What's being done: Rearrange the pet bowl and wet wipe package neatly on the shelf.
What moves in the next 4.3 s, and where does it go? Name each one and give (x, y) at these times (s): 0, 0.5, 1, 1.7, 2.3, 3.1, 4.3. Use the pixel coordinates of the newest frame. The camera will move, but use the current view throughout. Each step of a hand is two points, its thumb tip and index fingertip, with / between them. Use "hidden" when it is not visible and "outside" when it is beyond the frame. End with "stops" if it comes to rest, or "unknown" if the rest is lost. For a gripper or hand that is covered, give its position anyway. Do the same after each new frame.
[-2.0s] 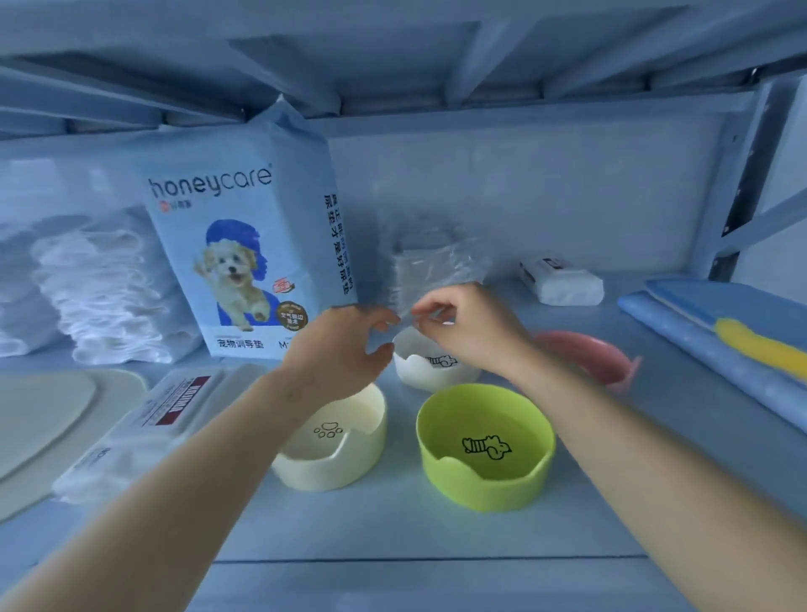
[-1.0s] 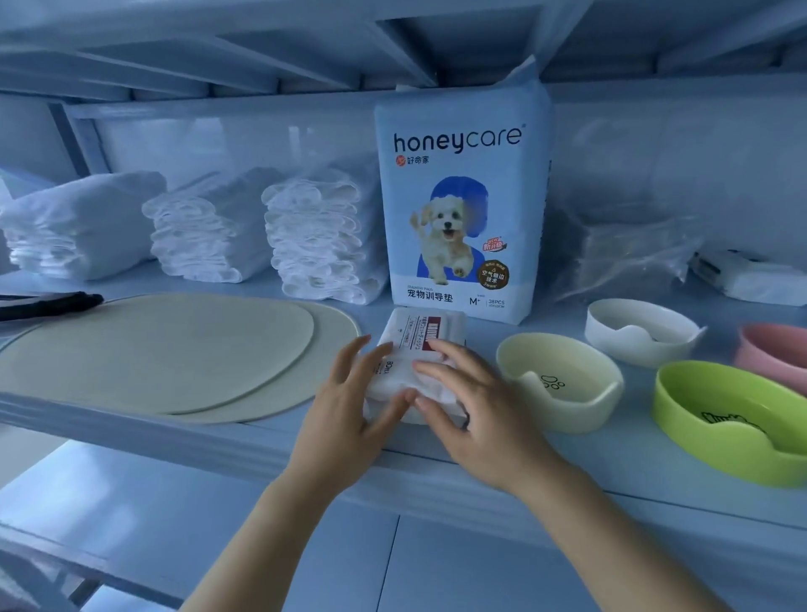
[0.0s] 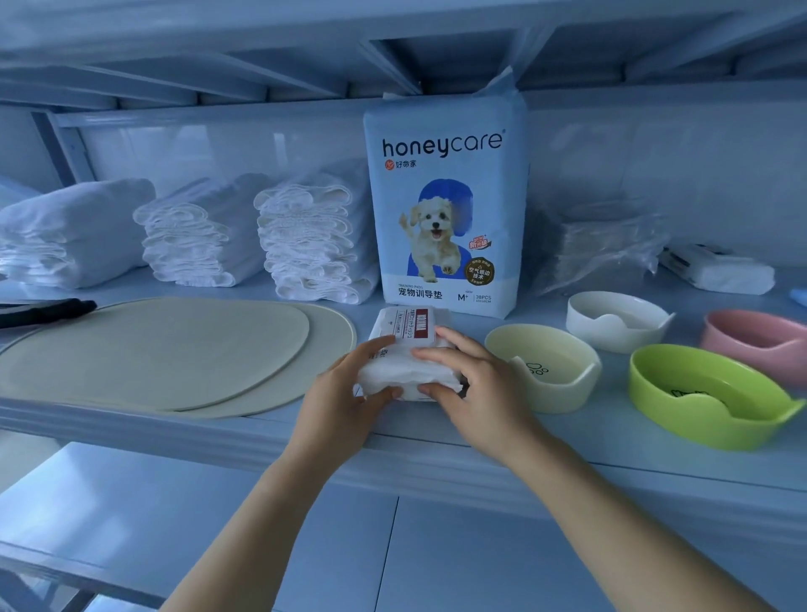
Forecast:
white wet wipe pack with red label: (406, 351) (455, 294) (630, 253) (800, 214) (796, 222) (749, 239) (746, 237)
left hand: (398, 391)/(400, 342) (440, 344)/(450, 286) (634, 282)/(647, 222) (804, 232)/outside (783, 241)/(794, 205) (741, 249)/(757, 222) (700, 250)/(756, 228)
right hand: (422, 386)/(412, 353) (470, 340)/(465, 301) (674, 289)/(665, 249) outside outside (775, 244)/(766, 225) (792, 249)/(756, 234)

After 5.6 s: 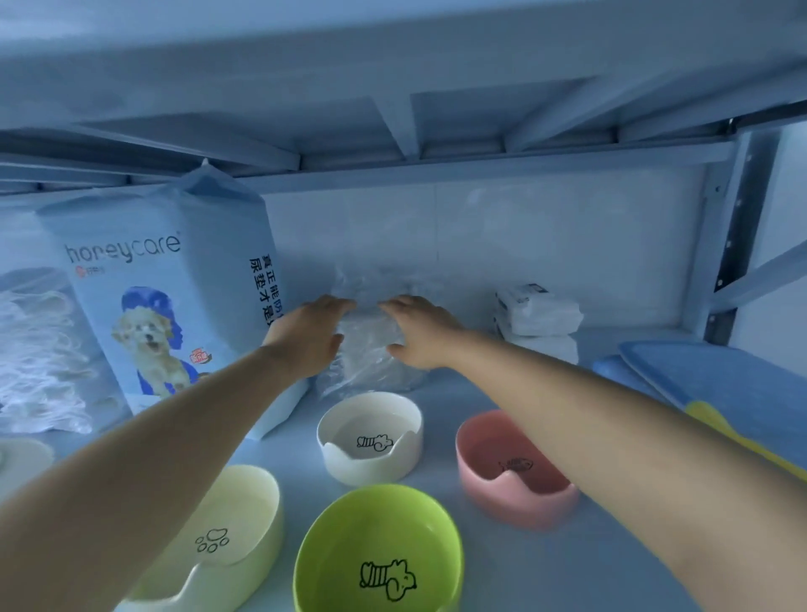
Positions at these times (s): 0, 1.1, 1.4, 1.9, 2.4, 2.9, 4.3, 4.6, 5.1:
clear plastic bag of white sheets: (372, 334) (454, 332) stops
lime green pet bowl: (380, 555) (380, 555) (380, 555) (380, 555) (380, 555) (376, 573) (480, 422) stops
pink pet bowl: (514, 469) (514, 469) (514, 469) (514, 469) (514, 469) (524, 477) (582, 415) stops
left hand: (340, 330)/(356, 296) (430, 330)/(456, 308) (434, 342)/(455, 306) (431, 398)/(456, 371) (428, 531)/(456, 494) outside (500, 450)/(516, 410) (502, 442)/(500, 420) (494, 459)/(499, 425)
right hand: (386, 343)/(378, 301) (466, 335)/(458, 306) (469, 333)/(460, 305) (474, 388)/(463, 353) (476, 511)/(465, 443) (533, 542)/(527, 483) (556, 419)/(569, 421) (571, 432)/(566, 423) (564, 443)/(547, 411)

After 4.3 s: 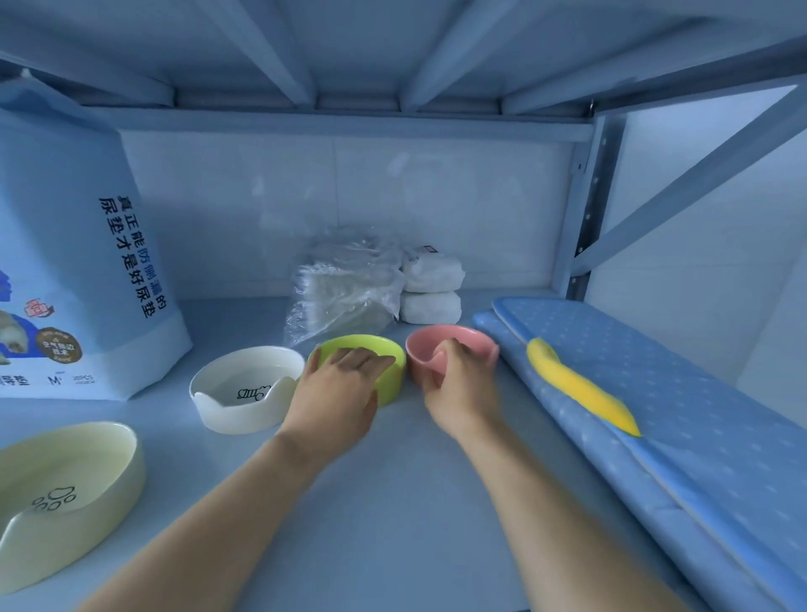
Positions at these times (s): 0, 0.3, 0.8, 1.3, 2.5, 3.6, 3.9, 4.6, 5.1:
white pet bowl: (247, 387) (247, 387) (247, 387) (247, 387) (242, 389) (240, 398) (239, 400) (403, 309) (444, 314)
cream pet bowl with paw print: (57, 498) (57, 498) (57, 498) (57, 498) (70, 497) (95, 450) (105, 437) (290, 323) (347, 329)
left hand: (375, 389)/(391, 353) (375, 381)/(377, 362) (369, 397)/(376, 367) (355, 389)/(369, 371) (62, 518)/(103, 476) (67, 503)/(55, 483) (100, 468)/(60, 468) (315, 340)/(284, 344) (380, 342)/(349, 355)
right hand: (425, 359)/(438, 361) (438, 370)/(435, 363) (431, 379)/(419, 352) (445, 376)/(435, 351) (192, 424)/(197, 384) (215, 439)/(218, 409) (216, 436)/(220, 407) (390, 342)/(378, 307) (447, 341)/(432, 313)

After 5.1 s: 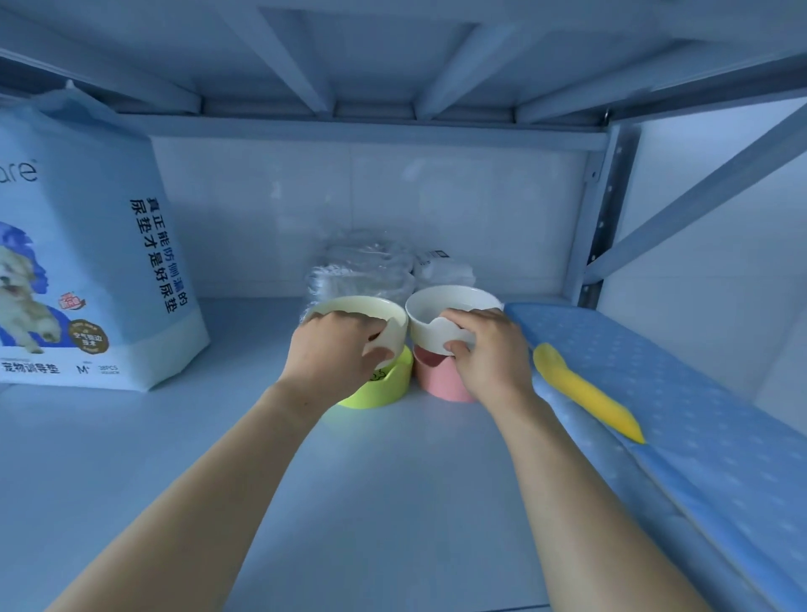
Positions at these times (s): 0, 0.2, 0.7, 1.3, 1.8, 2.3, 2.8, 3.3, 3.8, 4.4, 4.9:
cream pet bowl with paw print: (357, 329) (357, 331) (358, 341) (366, 345) (367, 345) (358, 335) (357, 330) (359, 326) (367, 325) stops
left hand: (388, 342)/(358, 354) (393, 343)/(368, 351) (389, 371)/(383, 352) (360, 361)/(364, 304) (355, 362)/(357, 321) (344, 363)/(338, 330) (334, 363)/(335, 317) (329, 373)/(322, 309) (340, 394)/(324, 370) (334, 383)/(326, 365) (336, 384)/(326, 376)
right hand: (454, 344)/(440, 316) (453, 349)/(443, 318) (434, 346)/(429, 318) (383, 351)/(392, 318) (377, 362)/(395, 320) (373, 360)/(383, 314) (364, 357)/(375, 331) stops

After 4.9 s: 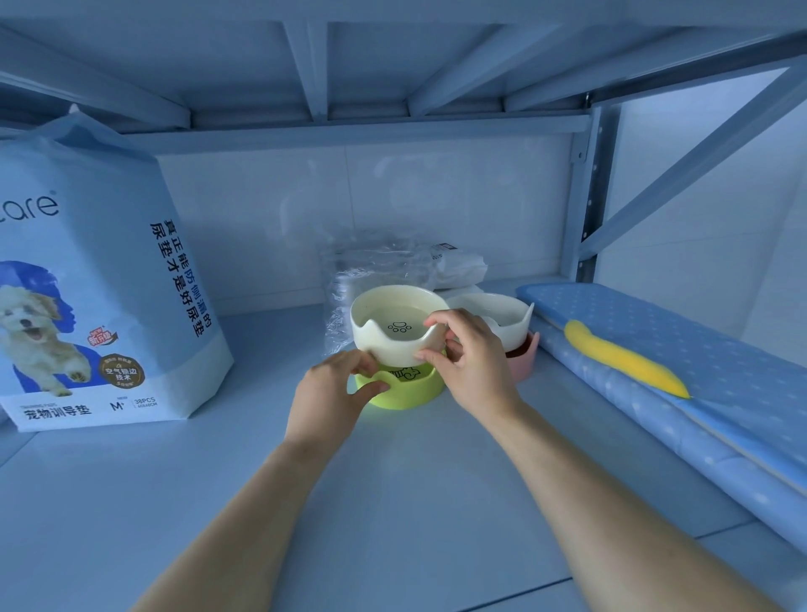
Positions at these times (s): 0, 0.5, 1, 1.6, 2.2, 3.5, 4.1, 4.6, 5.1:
cream pet bowl with paw print: (400, 324) (396, 341) stops
left hand: (385, 384)/(375, 378) (388, 390)/(370, 316) (395, 386)/(371, 319) (401, 361)/(375, 293) (496, 328)/(503, 299) (504, 340)/(510, 324) (479, 332)/(489, 301) (431, 341)/(434, 314) (340, 354)/(330, 331)
right hand: (415, 351)/(425, 324) (409, 365)/(414, 337) (412, 370)/(416, 317) (514, 315)/(507, 288) (526, 327)/(504, 313) (524, 347)/(515, 325) (515, 341)/(497, 312) (458, 343)/(439, 313) (374, 349)/(358, 317)

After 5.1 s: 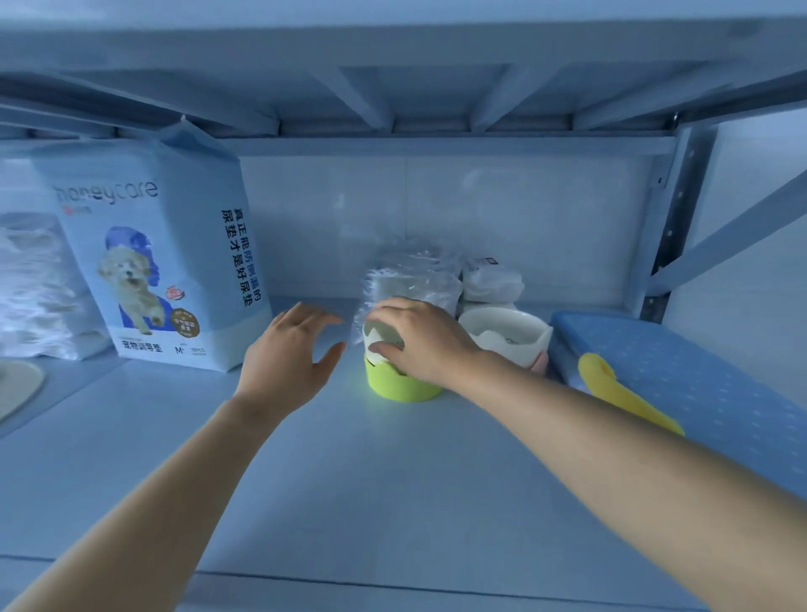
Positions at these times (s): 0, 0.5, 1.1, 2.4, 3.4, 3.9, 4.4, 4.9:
blue honeycare pet pad bag: (158, 252) (158, 252) (150, 248) (228, 242) (273, 238) (288, 235) stops
left hand: (340, 339)/(338, 318) (186, 342)/(194, 316) (100, 329)/(105, 294) (191, 336)/(199, 308) (240, 323)/(266, 302) (278, 324)/(294, 294) (270, 329)/(282, 309) (270, 332)/(282, 310)
right hand: (369, 340)/(363, 310) (214, 337)/(219, 303) (183, 339)/(182, 294) (252, 331)/(255, 263) (319, 338)/(290, 297) (301, 319)/(303, 281) (300, 331)/(316, 313) (292, 333)/(310, 320)

